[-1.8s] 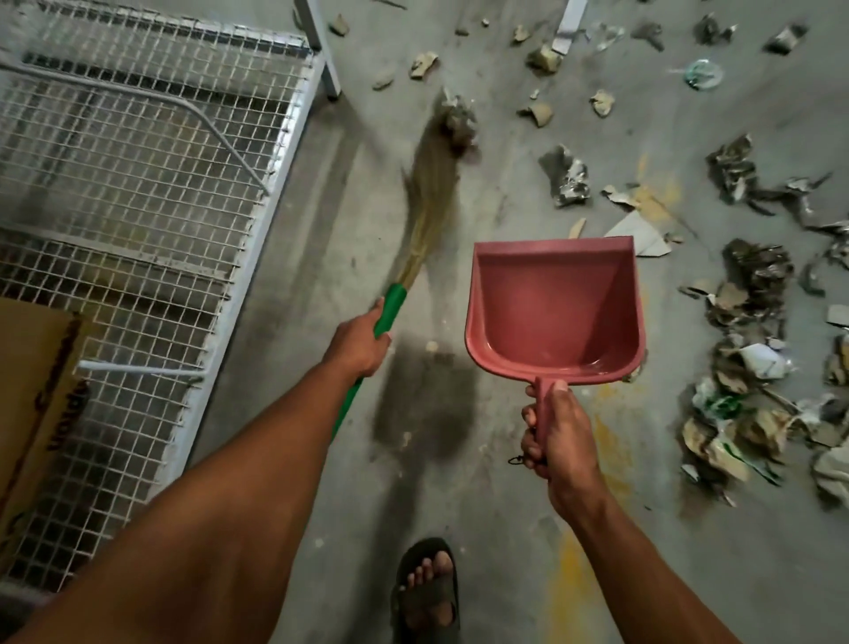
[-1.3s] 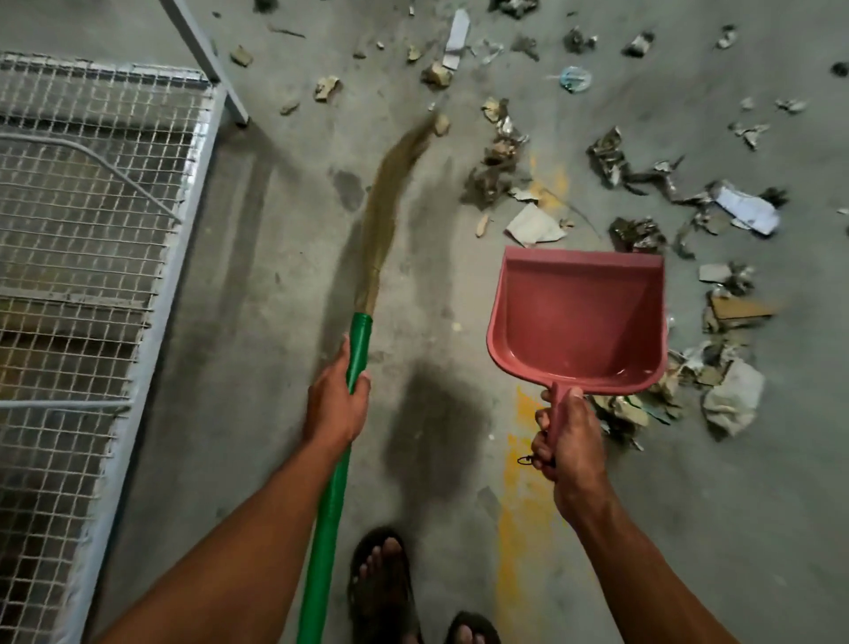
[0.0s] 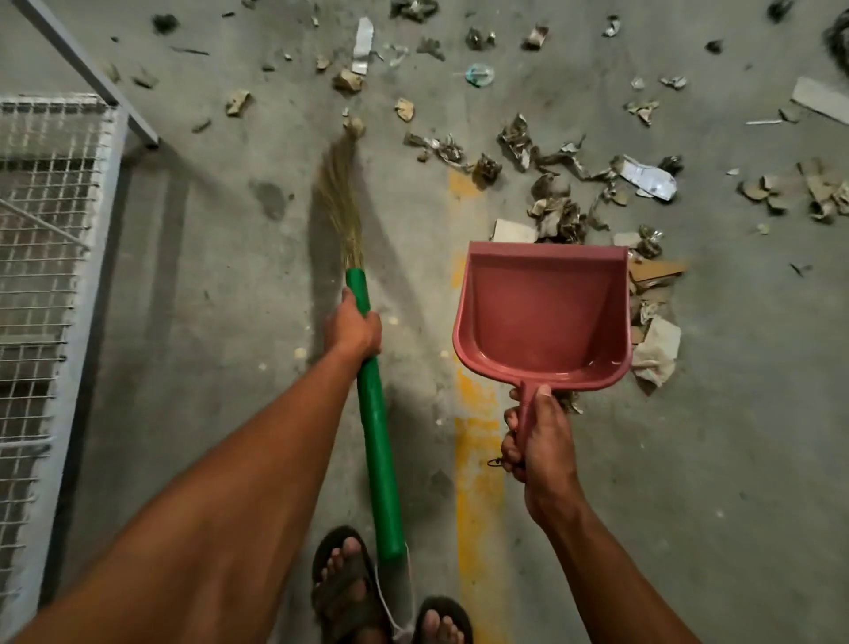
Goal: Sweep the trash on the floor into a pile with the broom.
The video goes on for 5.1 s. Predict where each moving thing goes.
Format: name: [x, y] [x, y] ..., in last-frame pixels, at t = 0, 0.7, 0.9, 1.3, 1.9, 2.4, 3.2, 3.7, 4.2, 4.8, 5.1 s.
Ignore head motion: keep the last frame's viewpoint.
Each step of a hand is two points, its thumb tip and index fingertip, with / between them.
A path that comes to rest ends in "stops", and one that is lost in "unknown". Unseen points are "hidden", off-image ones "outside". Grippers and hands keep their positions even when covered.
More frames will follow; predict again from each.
grass broom with green handle: [358, 292] [245, 250] [196, 255] [316, 252] [226, 146] [189, 106] [174, 66] [157, 63] [211, 77] [370, 154] [327, 131]
red plastic dustpan: [544, 319] [413, 201] [363, 157] [407, 142] [372, 104] [334, 83] [313, 7] outside [331, 1] [507, 79] [543, 81]
long white paper strip: [362, 44] [362, 44] [362, 44] [362, 44] [362, 44] [362, 44] [362, 44] [362, 44] [362, 44] [545, 103] [564, 137]
left hand: [372, 310]/[344, 288] [255, 269]/[222, 245] [210, 253]/[177, 245] [318, 275]/[303, 249] [240, 164]/[207, 146] [204, 118]/[205, 123] [184, 66]/[171, 83] [176, 66]/[173, 77] [205, 92]/[197, 77] [356, 172]/[362, 148] [322, 150]/[314, 125]
right hand: [542, 387]/[510, 396] [417, 264]/[390, 280] [372, 217]/[350, 235] [412, 192]/[394, 207] [379, 150]/[363, 176] [352, 130]/[335, 154] [327, 53]/[310, 78] [307, 22]/[292, 42] [339, 36]/[324, 57] [501, 124]/[479, 133] [533, 126]/[507, 137]

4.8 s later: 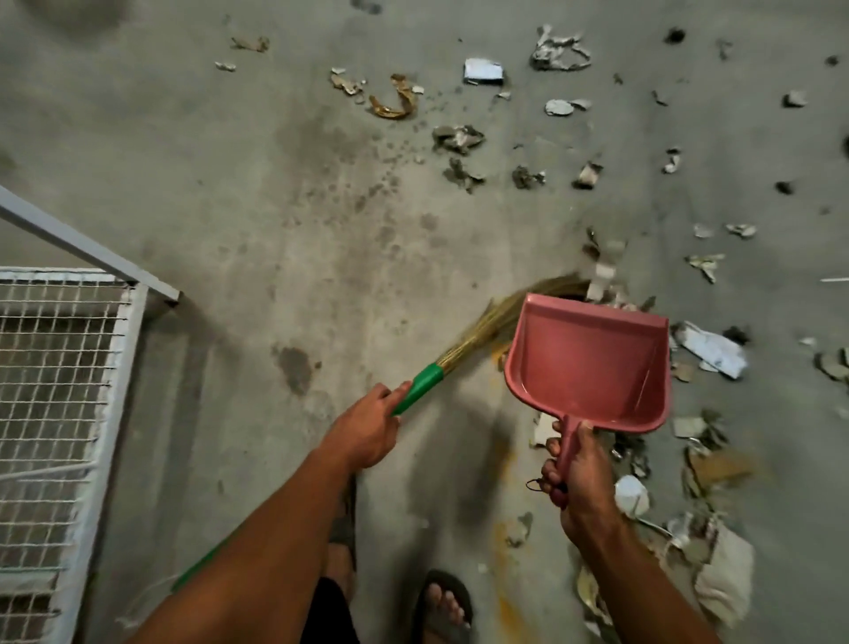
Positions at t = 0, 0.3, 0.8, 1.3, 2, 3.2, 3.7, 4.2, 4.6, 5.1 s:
grass broom with green handle: [415, 390] [369, 375] [437, 448] [308, 390] [263, 261] [293, 136] [305, 114] [353, 181] [341, 164] [400, 267]
red plastic dustpan: [589, 365] [637, 386] [605, 383] [548, 329] [414, 201] [431, 115] [511, 108] [518, 148] [562, 157] [628, 250]
curled brown tape scrap: [394, 100] [394, 100] [394, 100] [394, 100] [394, 100] [389, 69] [453, 78] [453, 87] [496, 82] [547, 164]
long white paper strip: [604, 272] [620, 299] [620, 299] [620, 299] [620, 299] [620, 299] [620, 299] hidden hidden hidden
left hand: [399, 418]/[407, 380] [363, 404]/[354, 366] [423, 471]/[422, 435] [314, 409]/[291, 387] [258, 289]/[253, 260] [276, 154]/[287, 131] [292, 136]/[295, 105] [333, 195]/[348, 174] [311, 185]/[338, 153] [370, 284]/[395, 257]
right hand: [581, 423]/[553, 427] [625, 444]/[589, 445] [593, 441]/[562, 444] [541, 389]/[513, 394] [406, 259]/[381, 270] [420, 152]/[403, 159] [487, 151]/[466, 150] [481, 189]/[464, 188] [514, 203]/[495, 201] [576, 297]/[551, 290]

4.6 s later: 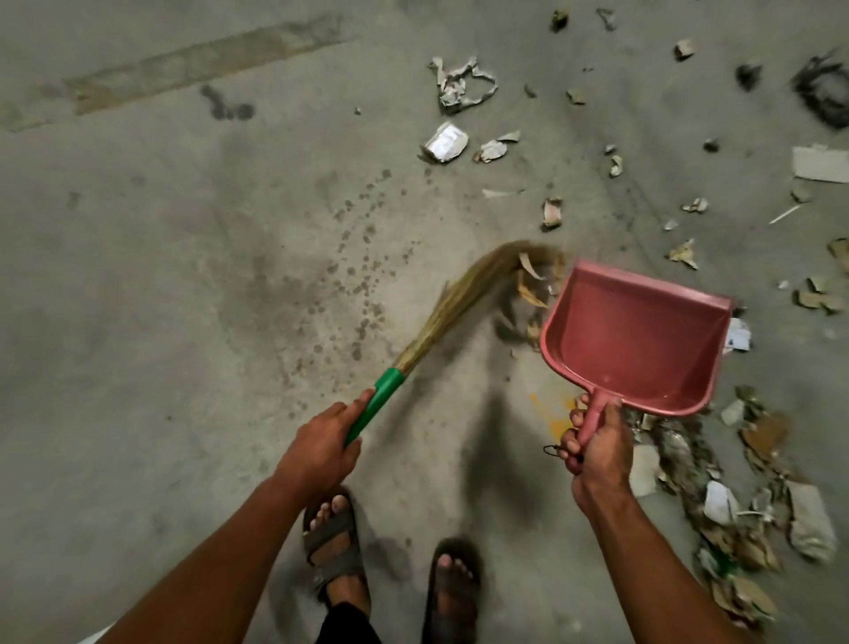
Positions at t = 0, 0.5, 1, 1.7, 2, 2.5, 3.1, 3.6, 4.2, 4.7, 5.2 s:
grass broom with green handle: [377, 396] [477, 454] [496, 449] [468, 447] [396, 382] [236, 205] [342, 143] [415, 210] [408, 197] [517, 291] [519, 242]
red plastic dustpan: [635, 340] [730, 403] [792, 423] [677, 370] [612, 301] [484, 166] [562, 157] [597, 180] [665, 239] [716, 302] [771, 326]
white printed label scrap: [446, 143] [446, 143] [446, 143] [446, 143] [446, 143] [446, 143] [446, 143] [510, 165] [559, 205] [599, 307] [598, 338]
tangled white paper loop: [463, 85] [463, 85] [463, 85] [463, 85] [463, 85] [463, 85] [463, 85] [537, 133] [595, 163] [648, 202] hidden
curled brown tape scrap: [533, 281] [598, 322] hidden hidden hidden hidden hidden hidden hidden hidden hidden
left hand: [360, 439]/[367, 385] [462, 493]/[463, 443] [483, 488]/[485, 433] [452, 479]/[458, 429] [380, 430]/[383, 368] [247, 215]/[219, 198] [343, 162]/[335, 136] [396, 228]/[409, 204] [396, 219]/[400, 185] [493, 308]/[509, 277] [491, 257]/[518, 228]
right hand: [608, 402]/[583, 401] [695, 458]/[669, 460] [749, 480]/[716, 476] [647, 430]/[622, 429] [586, 356]/[561, 361] [471, 216]/[452, 226] [554, 195]/[536, 207] [580, 220]/[557, 226] [628, 280]/[608, 279] [670, 332]/[648, 333] [712, 353]/[689, 352]

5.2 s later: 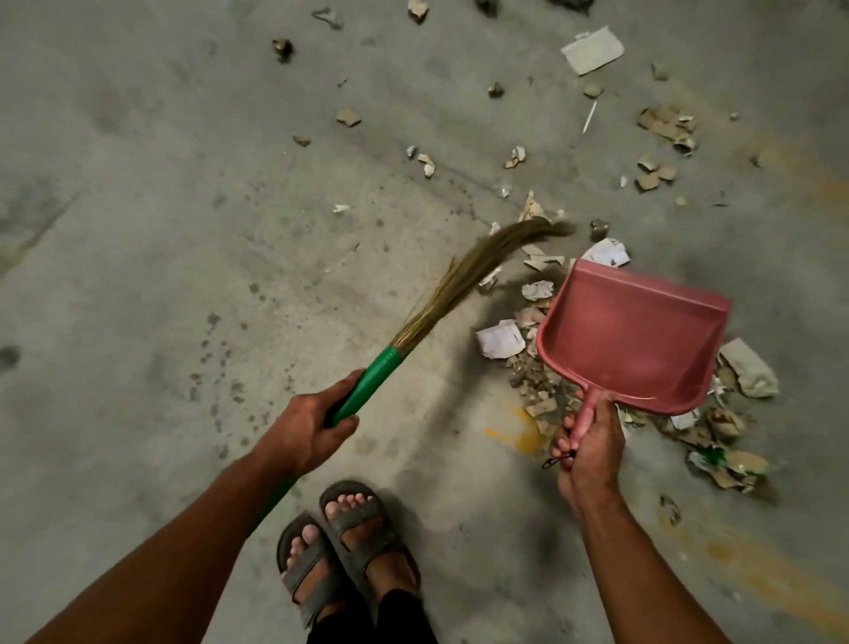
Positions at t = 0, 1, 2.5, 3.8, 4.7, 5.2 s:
grass broom with green handle: [371, 378] [415, 387] [189, 135] [392, 268] [406, 294] [436, 369]
red plastic dustpan: [633, 339] [682, 356] [382, 145] [672, 325] [678, 325] [628, 338]
left hand: [355, 415]/[362, 365] [399, 421]/[404, 375] [194, 149]/[180, 135] [389, 288]/[382, 256] [391, 322]/[393, 283] [427, 392]/[423, 359]
right hand: [601, 390]/[582, 399] [639, 411]/[620, 417] [378, 184]/[361, 197] [626, 364]/[603, 360] [629, 369]/[602, 366] [593, 383]/[565, 384]

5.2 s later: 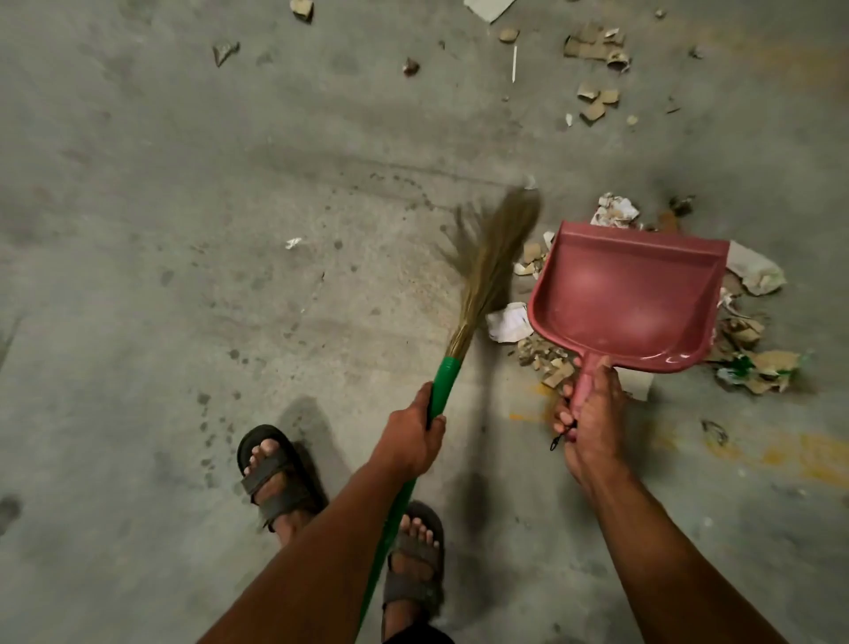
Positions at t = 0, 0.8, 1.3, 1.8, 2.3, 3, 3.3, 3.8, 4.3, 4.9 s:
grass broom with green handle: [442, 385] [382, 275] [320, 251] [178, 149] [157, 73] [250, 33] [315, 58] [306, 67] [165, 88] [334, 144]
red plastic dustpan: [629, 297] [461, 236] [392, 179] [334, 43] outside outside outside outside [379, 10] [493, 76]
left hand: [441, 413]/[426, 379] [366, 285]/[371, 276] [321, 195]/[293, 172] [197, 133]/[158, 87] [155, 40]/[125, 26] [258, 30]/[252, 8] [318, 62]/[330, 40] [320, 72]/[335, 38] [171, 67]/[146, 49] [343, 146]/[359, 121]
right hand: [607, 355]/[578, 363] [366, 285]/[422, 278] [333, 244]/[361, 239] [302, 96]/[303, 115] [317, 18]/[313, 41] [380, 14]/[373, 41] [421, 17]/[410, 42] [469, 31]/[455, 47] [356, 50]/[347, 65] [453, 114]/[440, 125]

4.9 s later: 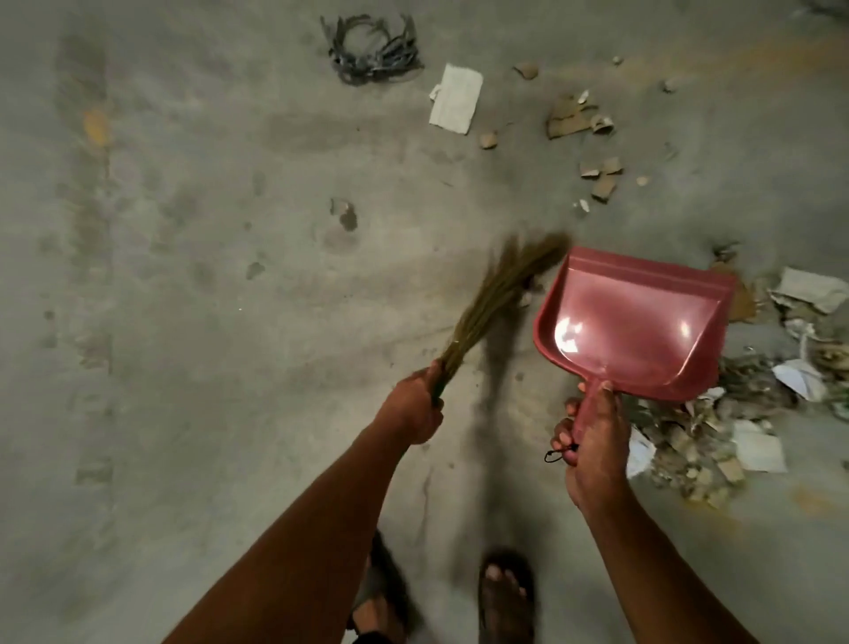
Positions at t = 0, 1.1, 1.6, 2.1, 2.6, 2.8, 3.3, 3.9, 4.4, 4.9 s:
grass broom with green handle: [424, 398] [572, 456] [505, 394] [407, 292] [264, 154] [284, 145] [358, 113] [468, 233] [526, 234] [620, 368]
red plastic dustpan: [634, 325] [827, 409] [765, 362] [627, 230] [496, 82] [496, 73] [576, 86] [714, 182] outside outside
coiled grey strapping bundle: [371, 50] [371, 50] [371, 50] [371, 50] [371, 50] [371, 50] [467, 41] [597, 167] [709, 276] [709, 276]
flat white paper sheet: [456, 98] [456, 98] [456, 98] [456, 98] [456, 98] [456, 98] [471, 88] [617, 225] [698, 221] [746, 276]
left hand: [439, 400]/[436, 355] [589, 457]/[589, 411] [524, 382]/[511, 350] [424, 278]/[412, 236] [267, 127]/[251, 128] [286, 117]/[277, 126] [362, 117]/[369, 96] [486, 238]/[506, 210] [539, 232]/[537, 204] [633, 368]/[628, 348]
right hand: [604, 380]/[583, 385] [792, 459]/[757, 457] [732, 413]/[696, 413] [600, 288]/[573, 295] [485, 136]/[467, 151] [492, 121]/[475, 135] [563, 129]/[545, 138] [682, 229]/[655, 233] [828, 299]/[798, 304] outside/[845, 394]

